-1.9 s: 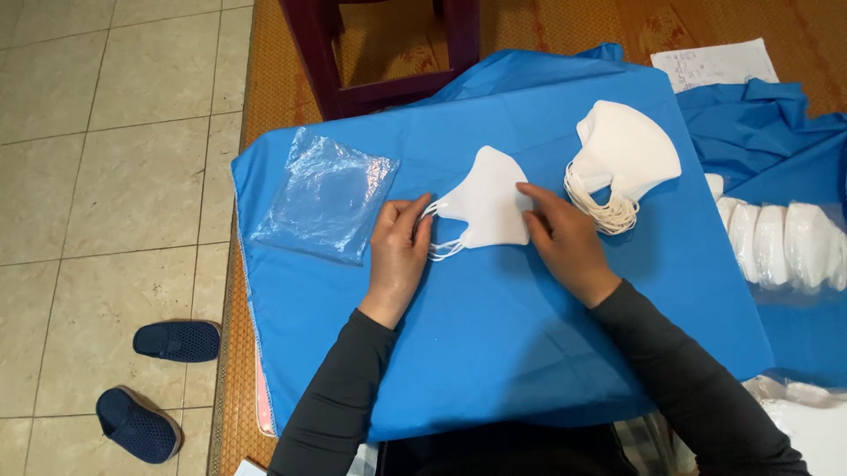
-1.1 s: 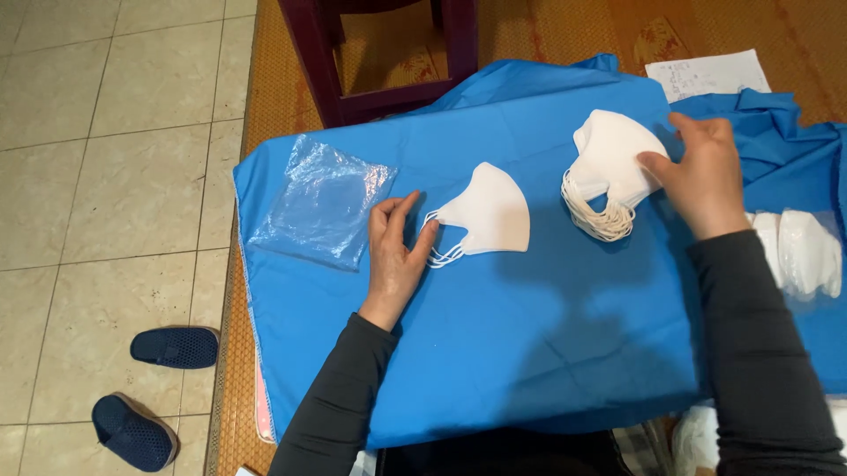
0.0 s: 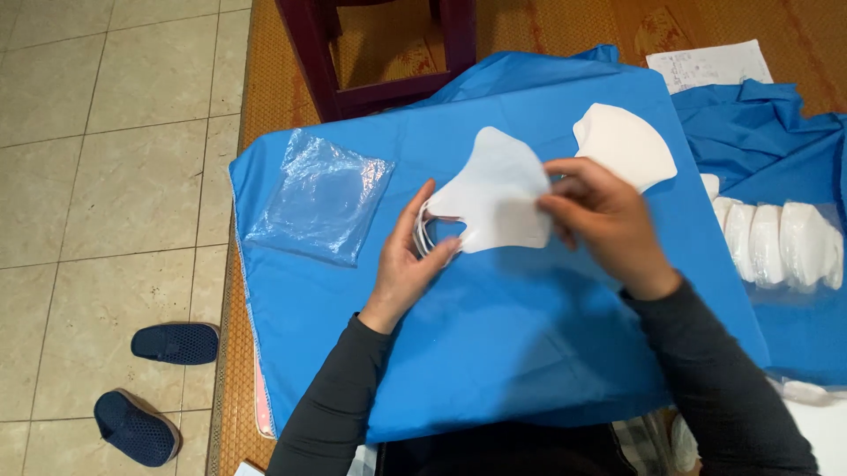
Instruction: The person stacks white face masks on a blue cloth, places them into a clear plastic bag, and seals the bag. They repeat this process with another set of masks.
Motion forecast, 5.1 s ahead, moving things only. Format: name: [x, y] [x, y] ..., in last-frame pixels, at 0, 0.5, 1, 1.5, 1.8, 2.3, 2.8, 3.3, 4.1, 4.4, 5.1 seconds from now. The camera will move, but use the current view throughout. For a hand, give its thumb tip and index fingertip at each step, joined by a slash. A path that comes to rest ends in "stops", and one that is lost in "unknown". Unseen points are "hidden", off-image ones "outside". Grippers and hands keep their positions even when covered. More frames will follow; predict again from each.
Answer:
white face mask: [626, 144] [626, 144] [626, 144] [620, 150] [621, 146] [630, 143] [572, 160] [493, 198] [495, 205] stops
left hand: [454, 239]/[428, 182] [432, 227]/[429, 200] [433, 220]/[422, 195] [428, 220]/[423, 196] [427, 221]/[424, 198] [427, 222]/[426, 199] [451, 242]/[431, 185] [427, 220]/[419, 189] stops
right hand: [543, 202]/[544, 169] [527, 208]/[518, 178] [576, 175]/[574, 155] [637, 167]/[661, 131] [649, 159]/[670, 147] [666, 152]/[679, 130] [623, 173]/[619, 170] [535, 208]/[532, 170] [596, 172]/[600, 149] [643, 164]/[672, 124] [665, 145]/[669, 131]

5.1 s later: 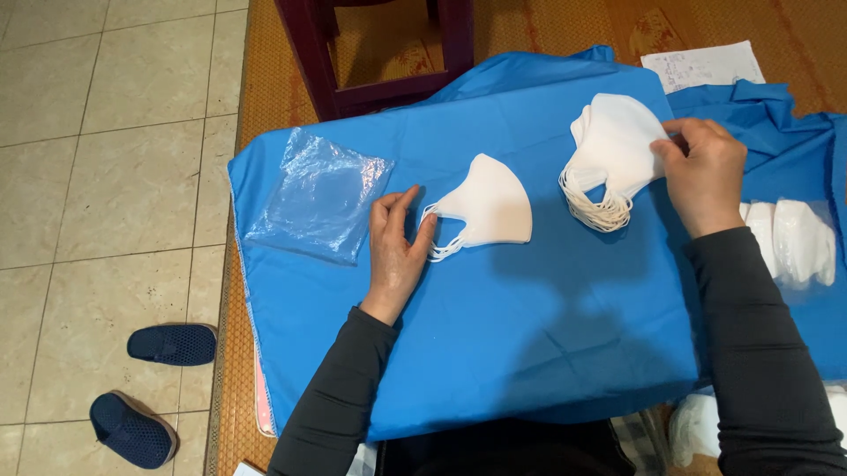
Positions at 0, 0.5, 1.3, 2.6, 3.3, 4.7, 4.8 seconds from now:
white face mask: [623, 140] [615, 146] [491, 202] [494, 201] hidden hidden hidden
white face mask: hidden hidden [625, 146] [611, 146] [493, 198] stops
right hand: [660, 142]/[664, 128] [670, 141]/[677, 138] [530, 211]/[520, 185] [655, 142]/[659, 139] [531, 208]/[530, 171] [659, 145]/[661, 143] [660, 147]/[662, 143]

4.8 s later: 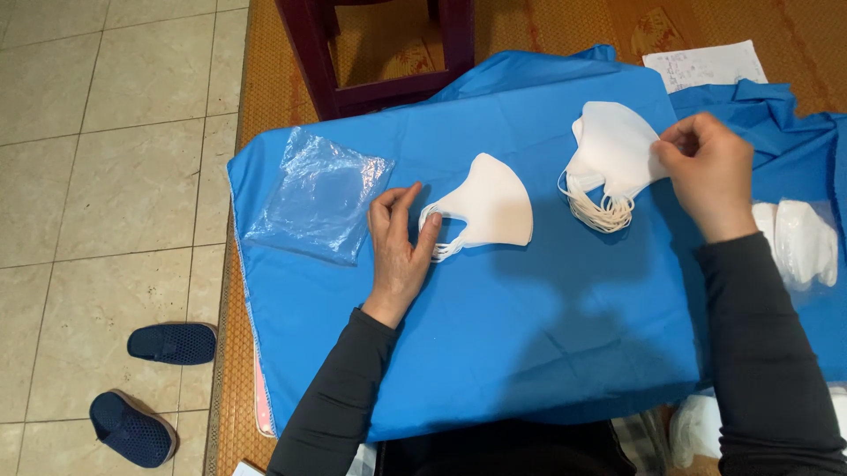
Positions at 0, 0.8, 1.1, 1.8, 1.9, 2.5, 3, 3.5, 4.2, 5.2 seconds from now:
white face mask: [619, 147] [496, 194] [492, 202] [494, 202] [494, 202] [494, 202] [494, 202] hidden hidden hidden
white face mask: hidden [620, 148] [620, 148] [620, 148] [620, 148] [622, 142] [572, 160] [497, 194] [493, 206] [493, 206]
right hand: [662, 146]/[663, 143] [535, 211]/[538, 166] [529, 214]/[519, 189] [612, 166]/[622, 134] [633, 161]/[658, 116] [651, 145]/[667, 139] [619, 163]/[617, 150] [534, 207]/[536, 164] [551, 197]/[543, 181] [655, 149]/[661, 132]

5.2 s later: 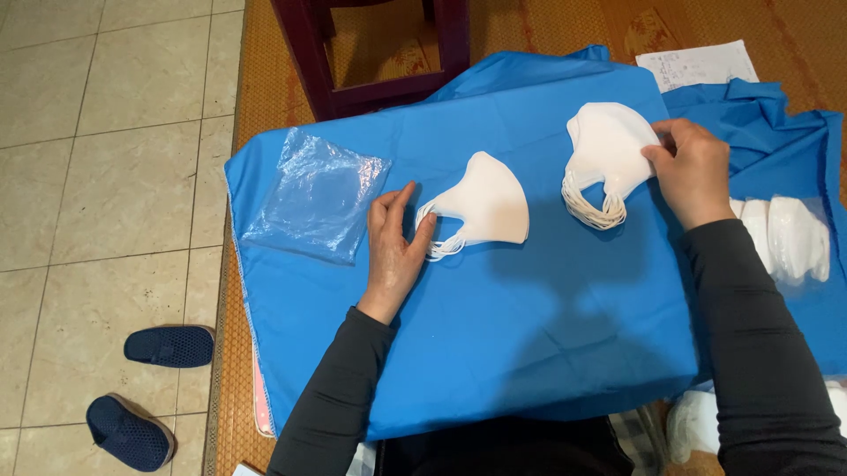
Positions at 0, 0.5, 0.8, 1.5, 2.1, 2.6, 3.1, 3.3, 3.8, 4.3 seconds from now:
white face mask: [614, 145] [613, 142] [532, 173] [489, 198] [491, 198] [491, 198] [491, 198] [491, 198] [491, 198] hidden
white face mask: hidden hidden [616, 144] [616, 144] [616, 144] [616, 144] [617, 138] [618, 140] [617, 147] [513, 178]
left hand: [430, 216]/[412, 183] [440, 220]/[423, 183] [455, 247]/[437, 180] [426, 217]/[424, 191] [436, 219]/[419, 188] [422, 210]/[413, 185] [423, 212]/[415, 186] [423, 212]/[415, 187] [427, 214]/[417, 186] [452, 235]/[428, 177]
right hand: [648, 148]/[654, 131] [661, 140]/[668, 140] [586, 187]/[588, 181] [526, 210]/[517, 181] [543, 193]/[543, 176] [627, 159]/[645, 123] [651, 139]/[656, 110] [658, 138]/[655, 112] [658, 138]/[660, 131] [562, 186]/[565, 145]

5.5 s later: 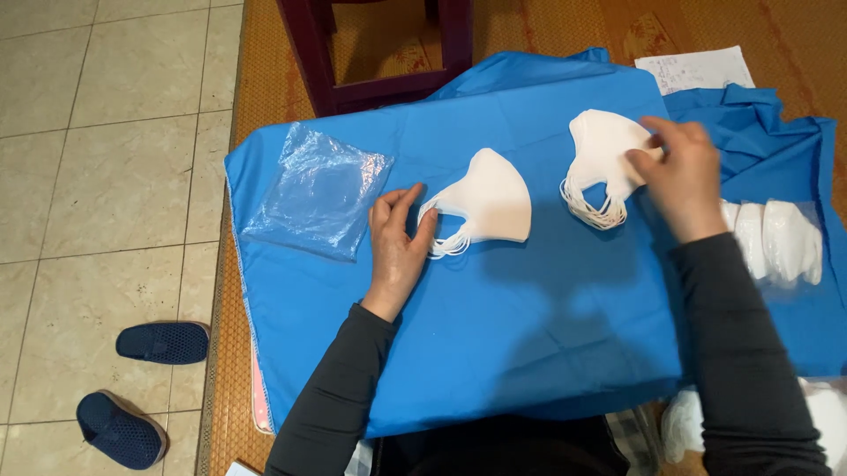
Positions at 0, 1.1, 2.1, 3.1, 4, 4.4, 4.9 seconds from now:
white face mask: [610, 151] [613, 148] [496, 188] [492, 198] [492, 198] [492, 198] hidden
white face mask: hidden hidden [612, 149] [612, 149] [608, 148] [592, 154] [498, 191]
right hand: [629, 155]/[641, 121] [637, 164]/[652, 125] [534, 196]/[538, 159] [603, 159]/[612, 125] [629, 165]/[643, 120] [633, 150]/[633, 143] [537, 197]/[537, 159]

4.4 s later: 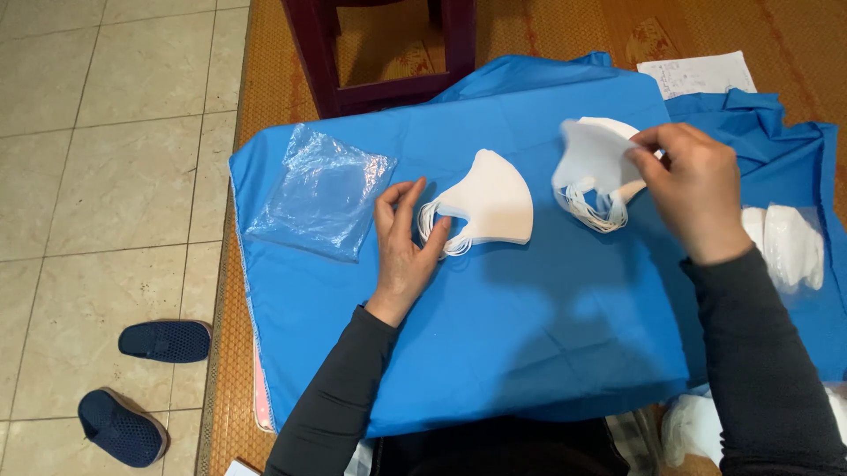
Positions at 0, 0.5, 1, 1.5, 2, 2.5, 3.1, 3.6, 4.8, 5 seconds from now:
white face mask: [596, 157] [502, 193] [493, 200] [495, 201] [495, 201] [495, 201] [495, 201] hidden hidden hidden
white face mask: hidden [621, 156] [621, 156] [621, 156] [621, 156] [616, 153] [619, 155] [507, 179] [497, 199] [497, 199]
left hand: [445, 219]/[424, 181] [438, 220]/[420, 178] [436, 221]/[428, 192] [445, 221]/[424, 189] [437, 216]/[419, 186] [436, 217]/[420, 187] [441, 219]/[422, 185] [457, 238]/[436, 180] [441, 219]/[426, 193] [437, 214]/[423, 188]
right hand: [637, 154]/[636, 147] [540, 199]/[541, 162] [527, 202]/[516, 181] [553, 183]/[548, 166] [628, 168]/[652, 134] [648, 156]/[654, 137] [657, 147]/[665, 140] [551, 195]/[552, 168] [582, 175]/[583, 151] [630, 165]/[655, 118]

